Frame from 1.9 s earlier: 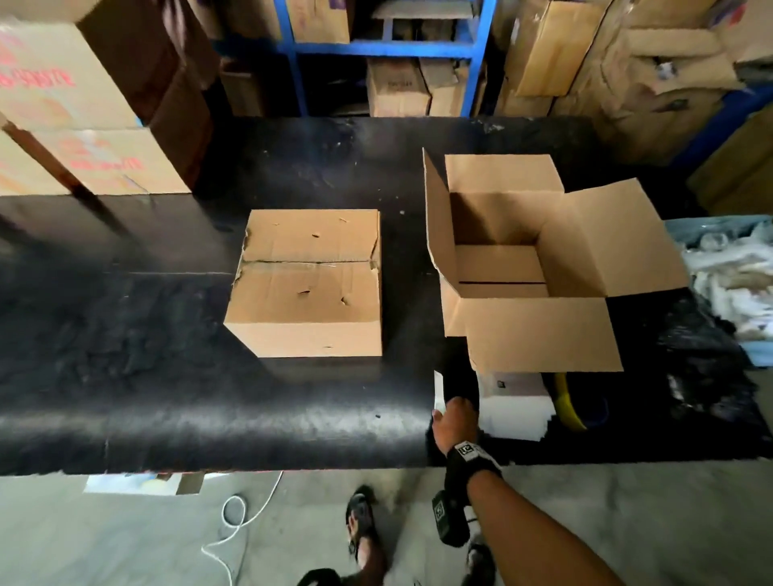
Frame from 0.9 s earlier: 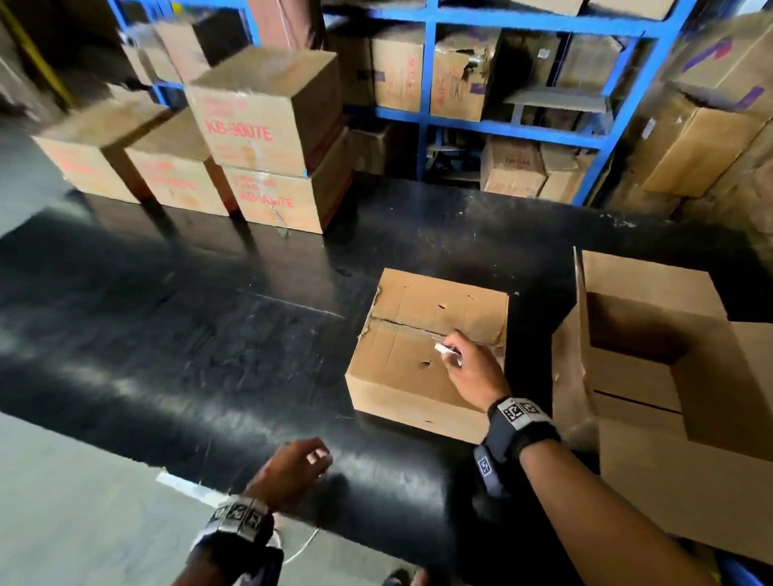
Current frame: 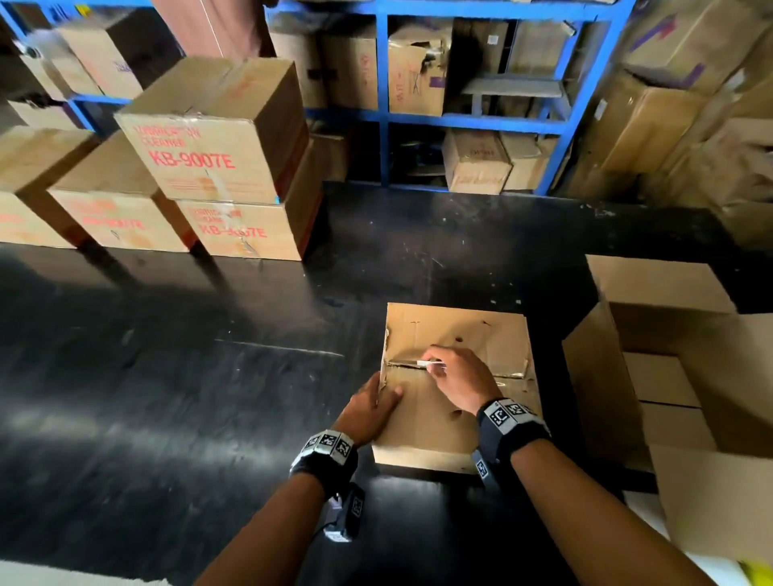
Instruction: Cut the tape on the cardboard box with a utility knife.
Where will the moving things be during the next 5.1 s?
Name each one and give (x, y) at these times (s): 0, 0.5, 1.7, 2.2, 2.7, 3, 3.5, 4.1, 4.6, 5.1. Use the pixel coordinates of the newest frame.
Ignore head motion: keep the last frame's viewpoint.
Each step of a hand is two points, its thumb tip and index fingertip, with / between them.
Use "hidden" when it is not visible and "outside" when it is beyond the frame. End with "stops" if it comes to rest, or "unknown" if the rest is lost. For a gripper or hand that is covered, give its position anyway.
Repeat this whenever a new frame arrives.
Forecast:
white-handled utility knife: (418, 362) (415, 364) (467, 370) (540, 376) (558, 366) (570, 359) (549, 384) (546, 399) (536, 390) (431, 372)
left hand: (401, 387)/(394, 374) (403, 386)/(396, 373) (435, 401)/(410, 363) (443, 407)/(415, 367) (443, 406)/(414, 364) (443, 406)/(415, 367) (446, 407)/(417, 364) (445, 407)/(415, 364) (435, 402)/(413, 365) (391, 409)/(384, 390)
right hand: (432, 365)/(422, 362) (428, 365)/(419, 365) (486, 366)/(480, 374) (549, 373)/(551, 380) (587, 364)/(584, 365) (586, 375)/(583, 375) (559, 396)/(556, 396) (554, 409)/(552, 406) (538, 393)/(539, 393) (435, 380)/(435, 368)

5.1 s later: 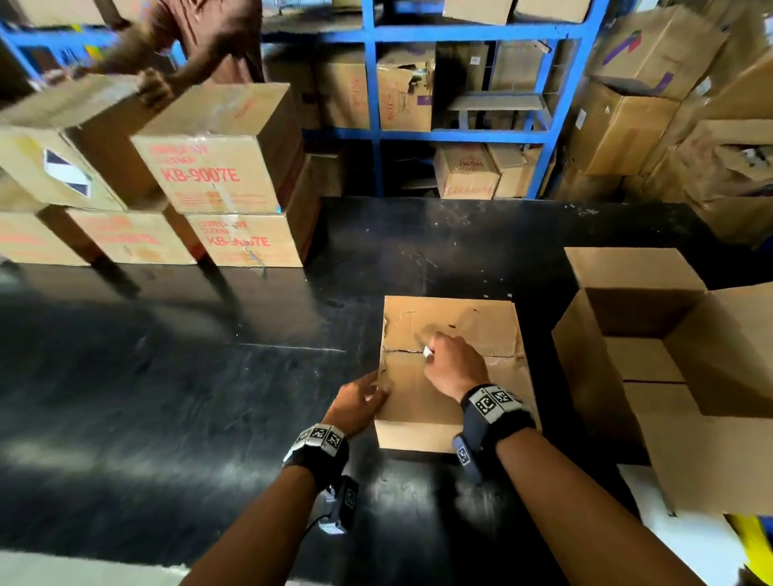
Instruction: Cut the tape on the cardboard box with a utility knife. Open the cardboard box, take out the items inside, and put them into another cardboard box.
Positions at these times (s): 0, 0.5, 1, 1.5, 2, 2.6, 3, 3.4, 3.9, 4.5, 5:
white-handled utility knife: (426, 350) (385, 357) (376, 363) (374, 371) (408, 357) (584, 417) (569, 473) (555, 491) (557, 505) (559, 525) (559, 525)
worn taped cardboard box: (453, 370) (452, 370) (448, 371) (447, 372) (444, 373) (452, 374) (452, 372) (456, 373) (456, 376) (456, 380) (457, 386)
left hand: (391, 387)/(385, 373) (385, 390)/(385, 375) (386, 391)/(387, 378) (383, 390)/(385, 373) (387, 390)/(377, 355) (443, 398)/(417, 369) (438, 394)/(414, 367) (440, 392)/(417, 364) (432, 393)/(420, 370) (405, 390)/(383, 361) (402, 371)/(380, 360)
right hand: (430, 357)/(430, 348) (396, 360)/(393, 353) (388, 368)/(387, 367) (391, 382)/(390, 385) (423, 367)/(427, 363) (568, 428)/(572, 414) (558, 485)/(563, 477) (541, 507)/(553, 497) (541, 387)/(538, 383) (530, 382)/(525, 378) (527, 367)/(521, 364)

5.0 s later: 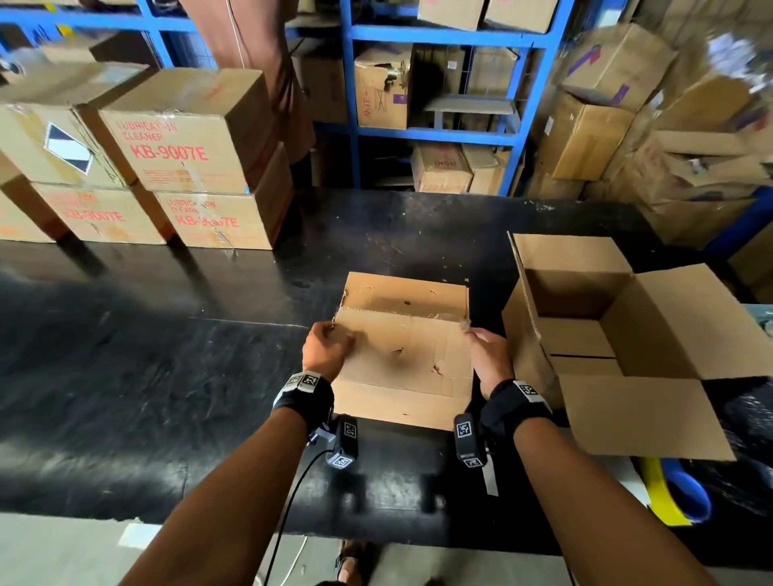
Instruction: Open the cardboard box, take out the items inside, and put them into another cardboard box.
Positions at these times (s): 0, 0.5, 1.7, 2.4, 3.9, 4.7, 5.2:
worn taped cardboard box: (402, 349) (400, 358) (417, 350) (411, 352) (402, 341) (399, 337) (361, 343)
left hand: (352, 335)/(334, 327) (330, 308)/(338, 356) (375, 368)/(391, 348) (377, 358)/(383, 351) (363, 304)/(355, 304) (342, 340)/(326, 344) (290, 344)/(285, 344)
right hand: (464, 332)/(460, 331) (462, 331)/(458, 375) (436, 305)/(440, 295) (392, 313)/(391, 303) (402, 348)/(428, 313) (409, 336)/(411, 320) (466, 317)/(475, 308)

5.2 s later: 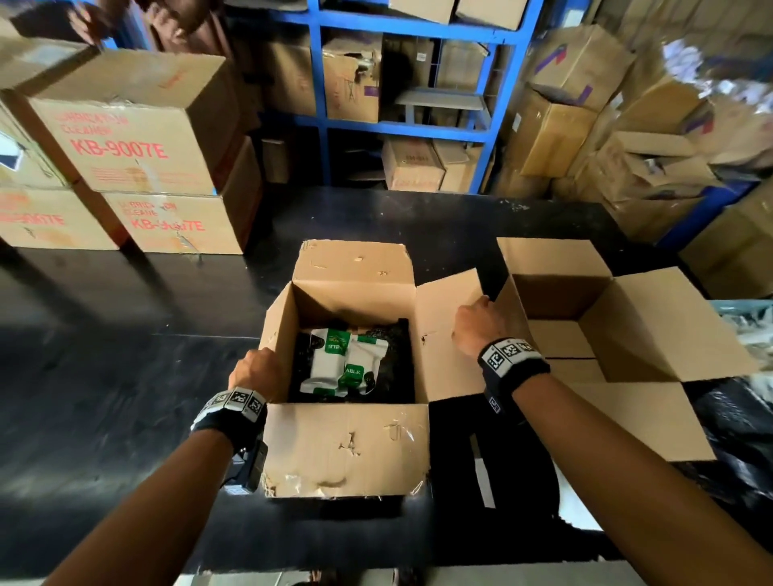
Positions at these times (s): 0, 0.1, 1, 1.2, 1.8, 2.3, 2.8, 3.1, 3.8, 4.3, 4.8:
green and white packet: (326, 361) (326, 361) (326, 361) (326, 361) (343, 352) (345, 345) (353, 306) (428, 256) (599, 303) (546, 332) (530, 349)
green and white packet: (364, 364) (364, 364) (364, 364) (364, 364) (361, 335) (368, 331) (399, 300) (512, 246) (691, 305) (603, 319) (578, 344)
left hand: (273, 366)/(266, 364) (274, 365)/(267, 366) (350, 308)/(338, 303) (351, 320)/(340, 312) (355, 359)/(328, 339) (357, 344)/(329, 329) (369, 291)/(337, 278) (443, 241)/(409, 223) (604, 288)/(560, 273) (558, 321)/(517, 311) (555, 348)/(509, 333)
right hand: (460, 330)/(468, 319) (436, 345)/(456, 336) (380, 320)/(390, 321) (373, 330)/(386, 332) (363, 355)/(372, 358) (357, 347)/(378, 350) (395, 295)/(408, 303) (486, 228)/(493, 237) (618, 299)/(621, 308) (567, 328)/(572, 327) (560, 352)/(568, 339)

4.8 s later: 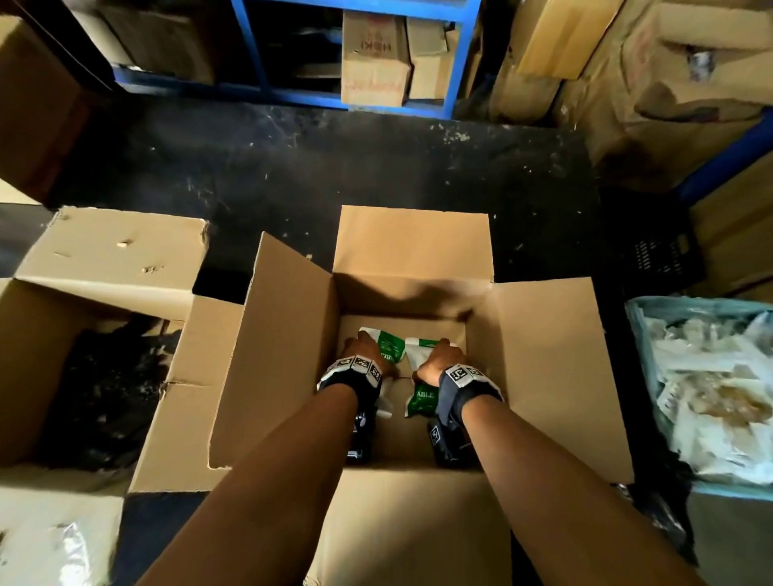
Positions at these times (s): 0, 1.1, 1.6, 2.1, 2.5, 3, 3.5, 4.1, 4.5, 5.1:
green and white packet: (383, 362) (437, 436) (437, 436) (437, 436) (437, 436) (437, 436) (437, 436) hidden hidden hidden
green and white packet: (422, 378) hidden (443, 393) (443, 393) (443, 393) (443, 393) (443, 393) (443, 393) hidden hidden
large black bubble wrap sheet: (652, 507) (652, 507) (652, 507) (606, 504) (587, 479) (595, 504) outside (528, 399) (417, 356) (425, 386)
left hand: (406, 371)/(364, 336) (511, 374)/(485, 339) (660, 574)/(651, 565) (560, 551)/(579, 445) (554, 490)/(561, 420) (607, 493)/(593, 474) outside (517, 377)/(503, 365) (390, 331)/(392, 319) (405, 371)/(414, 363)
right hand: (416, 374)/(442, 351) (570, 377)/(567, 362) (708, 533)/(708, 508) outside/(644, 480) (602, 522)/(611, 434) (615, 510)/(606, 488) outside (569, 418)/(559, 371) (416, 363)/(432, 317) (451, 436)/(475, 432)

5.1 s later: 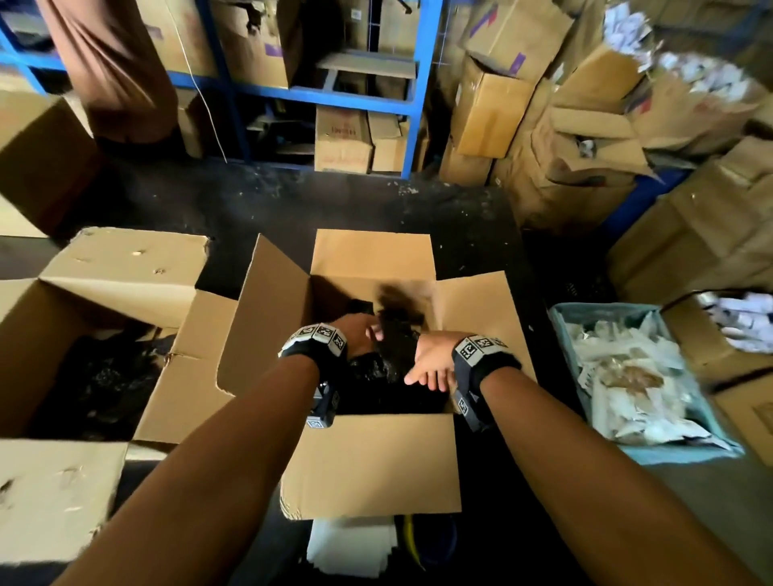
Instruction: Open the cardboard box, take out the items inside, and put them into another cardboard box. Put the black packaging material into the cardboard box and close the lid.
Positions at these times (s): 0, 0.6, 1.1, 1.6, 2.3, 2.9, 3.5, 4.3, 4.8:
large black bubble wrap sheet: (386, 360) (387, 362) (366, 363) stops
left hand: (370, 340)/(377, 337) (386, 355)/(385, 348) (466, 441)/(460, 444) unknown
right hand: (406, 383)/(426, 383) (417, 358)/(416, 348) (572, 386)/(554, 382) unknown

